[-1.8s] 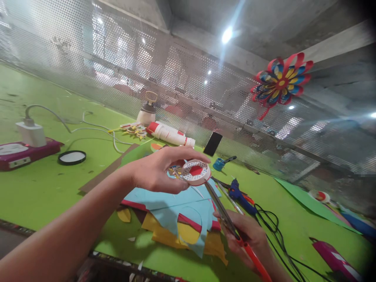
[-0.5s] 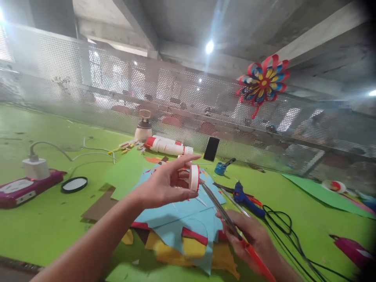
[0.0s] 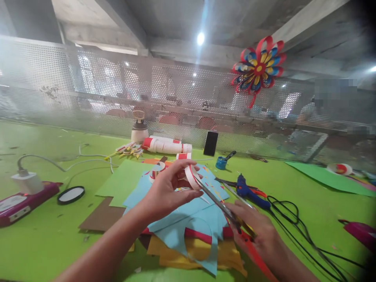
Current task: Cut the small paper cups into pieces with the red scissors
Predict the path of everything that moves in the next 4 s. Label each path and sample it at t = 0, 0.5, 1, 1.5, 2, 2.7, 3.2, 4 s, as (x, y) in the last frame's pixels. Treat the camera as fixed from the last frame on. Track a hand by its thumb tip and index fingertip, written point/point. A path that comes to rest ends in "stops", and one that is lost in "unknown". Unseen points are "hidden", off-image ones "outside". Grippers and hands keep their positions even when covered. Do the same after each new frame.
left hand: (203, 194)/(197, 166) (200, 191)/(195, 166) (200, 191)/(195, 166) stops

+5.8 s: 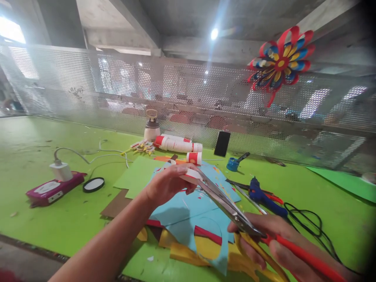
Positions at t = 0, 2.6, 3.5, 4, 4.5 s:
red-handled scissors: (247, 227) (252, 236) (253, 237) (253, 220) (269, 198)
cut paper cup base: (192, 175) (194, 183) (196, 172) (203, 172) (212, 190)
left hand: (188, 169)/(200, 180) (195, 174)/(202, 188) (192, 169)/(201, 171) (206, 178)/(208, 167) (220, 198)/(216, 189)
right hand: (277, 252)/(230, 231) (261, 251)/(232, 244) (254, 255)/(233, 244) (243, 221)/(235, 209) (248, 209)/(247, 190)

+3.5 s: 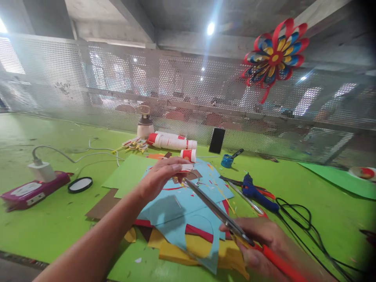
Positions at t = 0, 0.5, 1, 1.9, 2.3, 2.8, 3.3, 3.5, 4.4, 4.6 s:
red-handled scissors: (242, 235) (244, 218) (259, 195) (239, 195) (249, 193) (235, 210) (244, 199) (247, 190) (236, 215) (231, 215)
cut paper cup base: (186, 169) (194, 170) (202, 188) (207, 195) (205, 184) (211, 201) (212, 202) (209, 192) (190, 162) (184, 158)
left hand: (182, 166)/(191, 168) (196, 176)/(199, 164) (211, 196)/(208, 186) (214, 204)/(214, 193) (210, 197)/(210, 175) (217, 211)/(220, 193) (217, 216)/(217, 199) (214, 204)/(212, 183) (197, 172)/(186, 153) (193, 169)/(182, 147)
right hand: (242, 254)/(222, 242) (233, 219)/(225, 206) (238, 206)/(238, 187) (230, 199)/(229, 183) (235, 199)/(233, 184) (226, 211)/(221, 196) (233, 203)/(231, 189) (235, 193)/(236, 179) (222, 210)/(222, 198) (223, 213)/(219, 203)

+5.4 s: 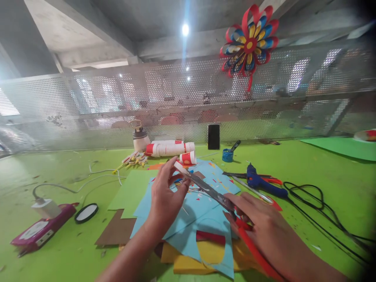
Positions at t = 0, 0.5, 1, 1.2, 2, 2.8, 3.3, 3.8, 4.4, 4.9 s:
red-handled scissors: (232, 209) (235, 211) (237, 210) (237, 211) (239, 211) (240, 212) (240, 211) (241, 211) (241, 210) (246, 197)
right hand: (235, 215)/(223, 200) (243, 216)/(225, 201) (247, 215)/(227, 202) (250, 216)/(228, 200) (249, 216)/(229, 199) (250, 216)/(230, 200) (253, 214)/(231, 199) (256, 218)/(234, 201) (253, 214)/(233, 199) (247, 201)/(234, 186)

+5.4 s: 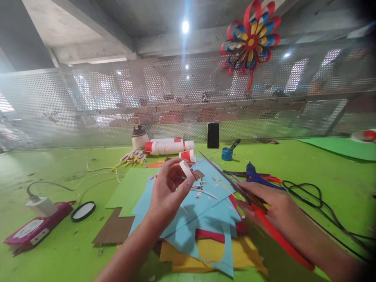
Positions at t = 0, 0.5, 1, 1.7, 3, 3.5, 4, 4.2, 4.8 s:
cut paper cup base: (186, 169) (187, 183) (183, 187) (185, 190) stops
left hand: (194, 176)/(187, 162) (176, 171)/(193, 177) (172, 165)/(197, 188) (177, 168)/(198, 192) (176, 170)/(197, 191) (175, 172)/(196, 191) (174, 172)/(197, 191) (174, 174)/(196, 191) (174, 172)/(195, 189)
right hand: (239, 200)/(231, 191) (249, 202)/(234, 183) (250, 199)/(233, 183) (256, 202)/(233, 188) (252, 204)/(233, 188) (256, 203)/(234, 189) (257, 204)/(235, 189) (255, 203)/(234, 189) (248, 203)/(231, 188)

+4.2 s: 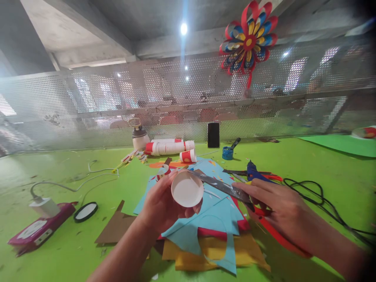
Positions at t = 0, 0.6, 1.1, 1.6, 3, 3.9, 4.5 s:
cut paper cup base: (187, 189) (186, 189) (186, 189) (186, 189) (183, 188) (194, 177) (189, 171)
left hand: (175, 172)/(198, 188) (175, 171)/(196, 186) (175, 170)/(197, 189) (175, 170)/(199, 188) (174, 167)/(198, 188) (198, 184)/(198, 164) (200, 182)/(189, 160)
right hand: (256, 201)/(235, 187) (249, 200)/(232, 186) (257, 204)/(234, 188) (256, 204)/(234, 188) (246, 204)/(231, 193) unknown

